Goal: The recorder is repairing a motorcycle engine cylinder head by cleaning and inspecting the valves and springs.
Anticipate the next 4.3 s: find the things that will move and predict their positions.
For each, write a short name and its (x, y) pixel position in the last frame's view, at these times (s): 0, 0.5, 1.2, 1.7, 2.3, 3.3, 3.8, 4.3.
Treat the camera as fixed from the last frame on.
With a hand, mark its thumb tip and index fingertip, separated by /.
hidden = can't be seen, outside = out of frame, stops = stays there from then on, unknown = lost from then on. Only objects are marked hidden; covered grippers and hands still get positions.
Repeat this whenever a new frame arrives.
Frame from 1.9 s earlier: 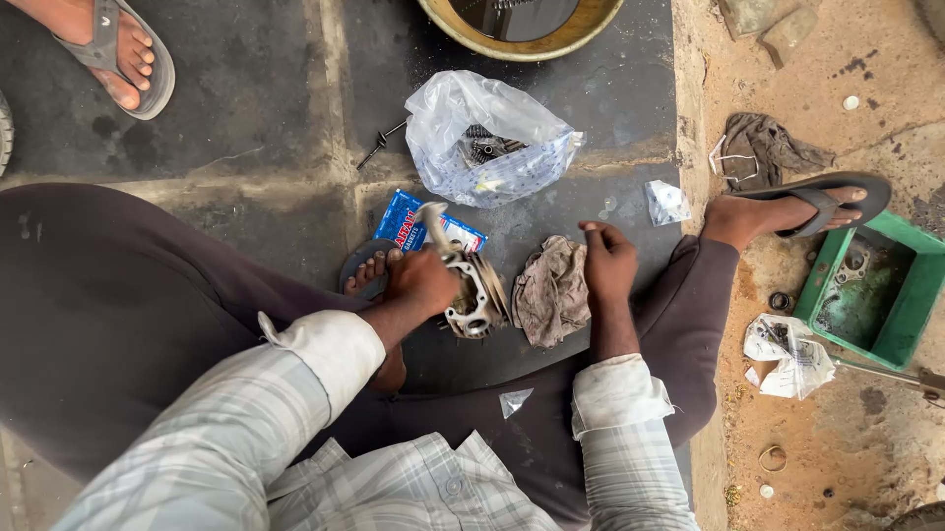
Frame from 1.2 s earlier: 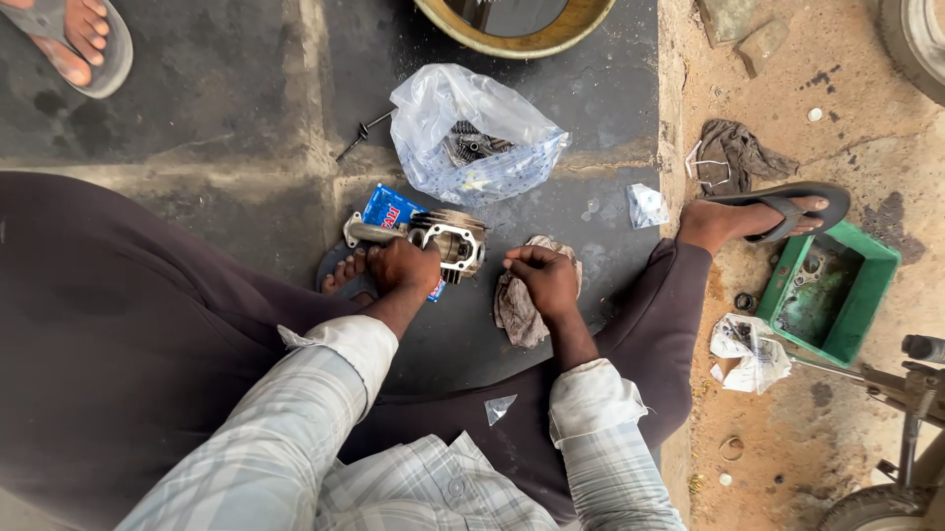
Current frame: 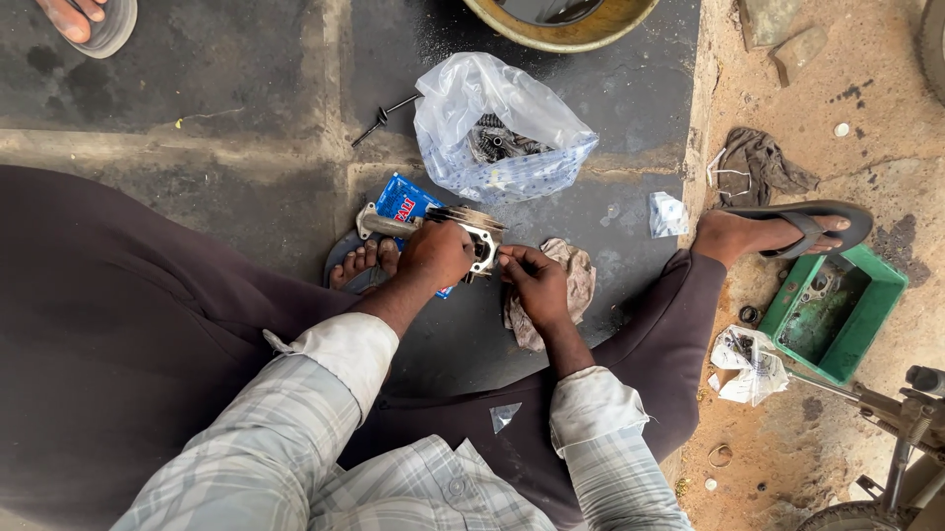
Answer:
left hand: (470, 251)/(468, 252) (478, 257)/(490, 264) (484, 259)/(496, 265) (494, 260)/(499, 265) (492, 264)/(491, 262) (493, 279)/(486, 267) (485, 276)/(471, 265) (480, 283)/(478, 256)
right hand: (504, 260)/(502, 250) (503, 261)/(504, 252) (504, 260)/(503, 254) (505, 263)/(503, 253) (504, 263)/(504, 253) (503, 260)/(503, 252) (509, 264)/(506, 250) (489, 288)/(500, 251)

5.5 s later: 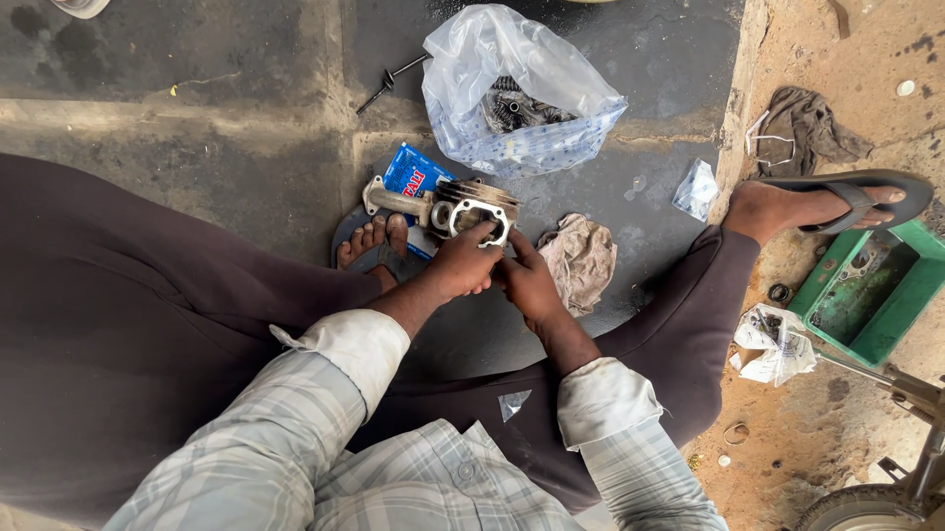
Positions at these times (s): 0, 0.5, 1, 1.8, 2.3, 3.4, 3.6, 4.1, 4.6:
left hand: (499, 248)/(498, 222) (502, 251)/(500, 226) (498, 252)/(499, 224) (492, 259)/(495, 227) (489, 262)/(491, 224) (460, 232)/(489, 182) (471, 248)/(492, 184) stops
right hand: (502, 260)/(502, 228) (508, 258)/(508, 231) (504, 258)/(506, 228) (505, 256)/(513, 223) (505, 258)/(506, 233) (494, 260)/(506, 238) (493, 259)/(505, 237) (490, 261)/(498, 242) (492, 262)/(494, 247)

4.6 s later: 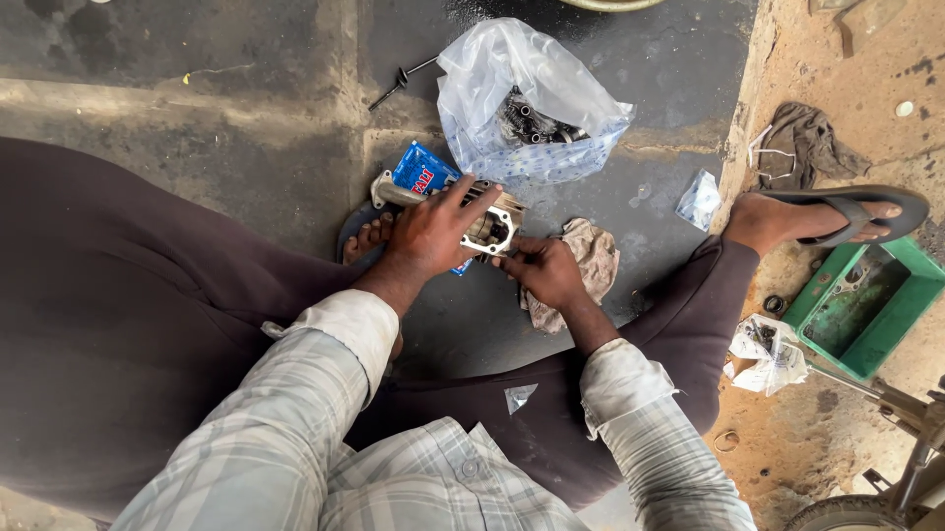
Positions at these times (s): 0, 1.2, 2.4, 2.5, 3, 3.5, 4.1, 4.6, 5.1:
metal engine cylinder head: (484, 223) (482, 218) (482, 218) (482, 222) (500, 232) (530, 243) (545, 254) (509, 249) (508, 250)
left hand: (473, 253)/(499, 186) (476, 255)/(484, 170) (453, 247)/(448, 217) (450, 255)/(444, 225) (479, 230)/(518, 192) (509, 270)/(536, 199) (537, 292)/(537, 217) (525, 244)/(513, 207) (504, 240)/(510, 215)
right hand: (496, 263)/(499, 249) (497, 260)/(509, 235) (498, 258)/(505, 237) (503, 268)/(510, 241) (585, 239)/(593, 228) (581, 230)/(570, 235) (572, 221)/(558, 225) (547, 211)/(539, 214) (547, 208)/(537, 206)

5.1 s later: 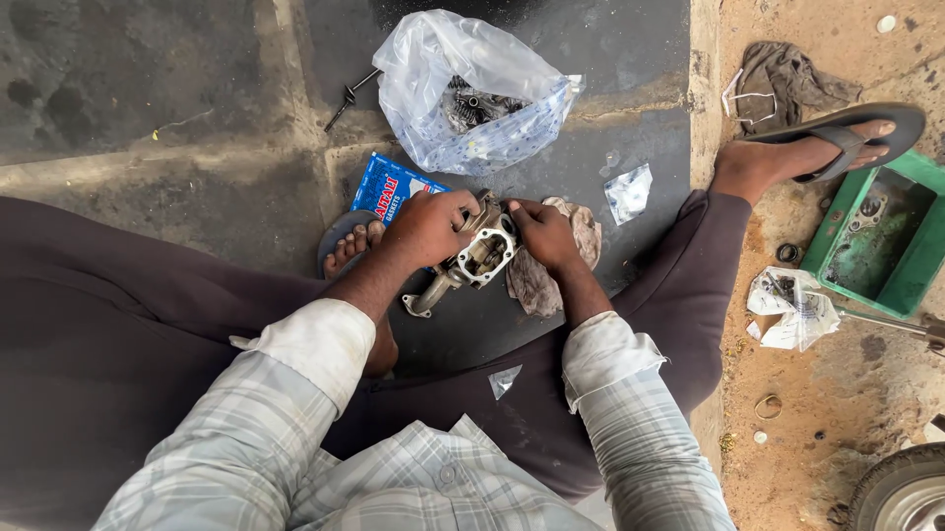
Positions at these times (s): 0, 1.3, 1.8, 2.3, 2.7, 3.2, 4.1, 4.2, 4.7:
clear plastic bag of engine parts: (470, 94) (497, 121) (494, 115) (482, 95) (474, 86) (476, 112) stops
left hand: (471, 241)/(473, 215) (517, 187)/(511, 194) (466, 145)/(460, 105) (465, 145)/(469, 146) (474, 95)/(478, 90) (449, 122)/(459, 93) (497, 186)/(505, 141) (499, 183)/(510, 136) (457, 130)/(465, 120)
right hand: (513, 203)/(506, 204) (541, 113)/(522, 93) (541, 154)/(555, 112) (575, 213)/(580, 211) (555, 220)/(557, 217) (556, 219)/(563, 215) (507, 173)/(517, 153) (508, 177)/(520, 154) (514, 172)/(523, 153)

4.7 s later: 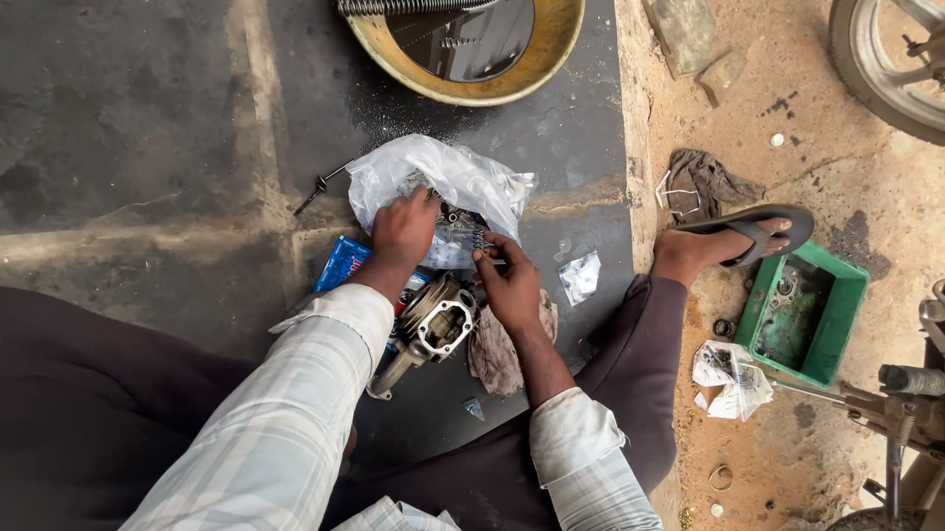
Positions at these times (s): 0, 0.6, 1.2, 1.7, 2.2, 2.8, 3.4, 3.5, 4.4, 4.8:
beige cleaning rag: (505, 347) (505, 347) (505, 347) (505, 347) (505, 347) (529, 343) (521, 311) (524, 321) (535, 330) (549, 334)
steel valve springs: (472, 240) (472, 244) (480, 254) (482, 250) (492, 247) (524, 281) hidden hidden (509, 305) (506, 296)
left hand: (423, 215)/(430, 206) (450, 241)/(451, 224) (463, 261)/(463, 243) (480, 253)/(476, 234) (496, 262)/(484, 219) (520, 304)/(526, 262) (534, 311)/(542, 275) (535, 317)/(542, 284) (531, 334)/(556, 289) (530, 330)/(551, 285)
right hand: (477, 254)/(485, 236) (487, 267)/(489, 247) (502, 271)/(498, 252) (499, 262)/(494, 254) (524, 265)/(510, 264) (546, 330)/(554, 332) (536, 293)/(538, 276) (540, 300)/(540, 287) (539, 301)/(539, 274) (559, 312)/(555, 278)

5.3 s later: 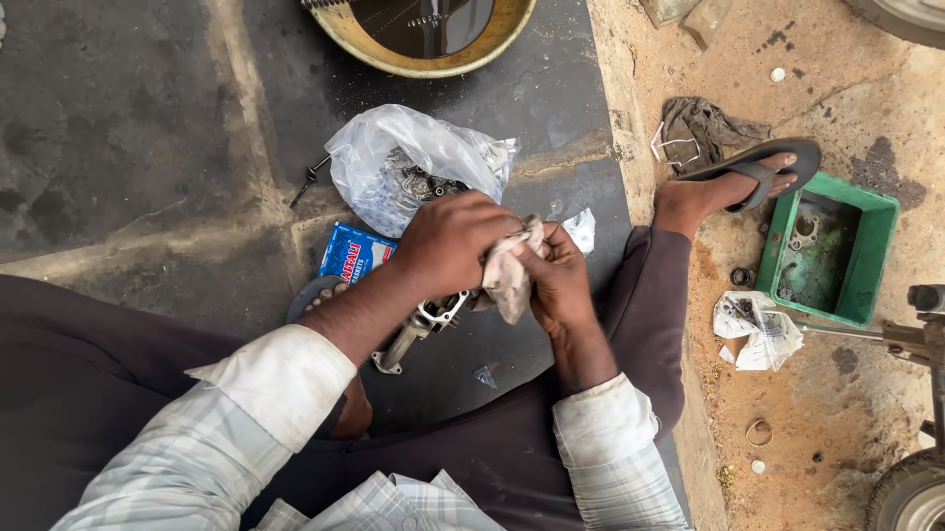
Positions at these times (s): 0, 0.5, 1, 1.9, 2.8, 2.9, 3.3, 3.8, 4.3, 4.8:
metal engine cylinder head: (434, 307) (434, 307) (434, 307) (434, 307) (434, 307) (434, 307) (434, 307) (434, 307) (434, 307) (434, 283)
beige cleaning rag: (509, 270) (504, 268) (511, 269) (532, 270) (513, 296) stops
steel valve springs: (481, 242) (483, 243) (484, 245) (518, 249) (504, 234) (506, 225) (506, 224) (497, 233) (519, 228) (520, 235)
left hand: (504, 263)/(516, 228) (502, 261)/(514, 224) (510, 269)/(522, 221) (516, 280)/(532, 226) (488, 225)/(521, 231) (481, 217)/(517, 233) (482, 196)/(516, 232) (493, 202)/(498, 254) (458, 215)/(445, 226) (461, 314)/(412, 244)
right hand: (520, 245)/(523, 230) (508, 253)/(515, 237) (521, 241)/(525, 222) (544, 243)/(539, 216) (543, 260)/(555, 222) (536, 255)/(557, 219) (510, 251)/(527, 229) (502, 255)/(516, 210) (513, 239)/(516, 220) (512, 244)/(524, 225)

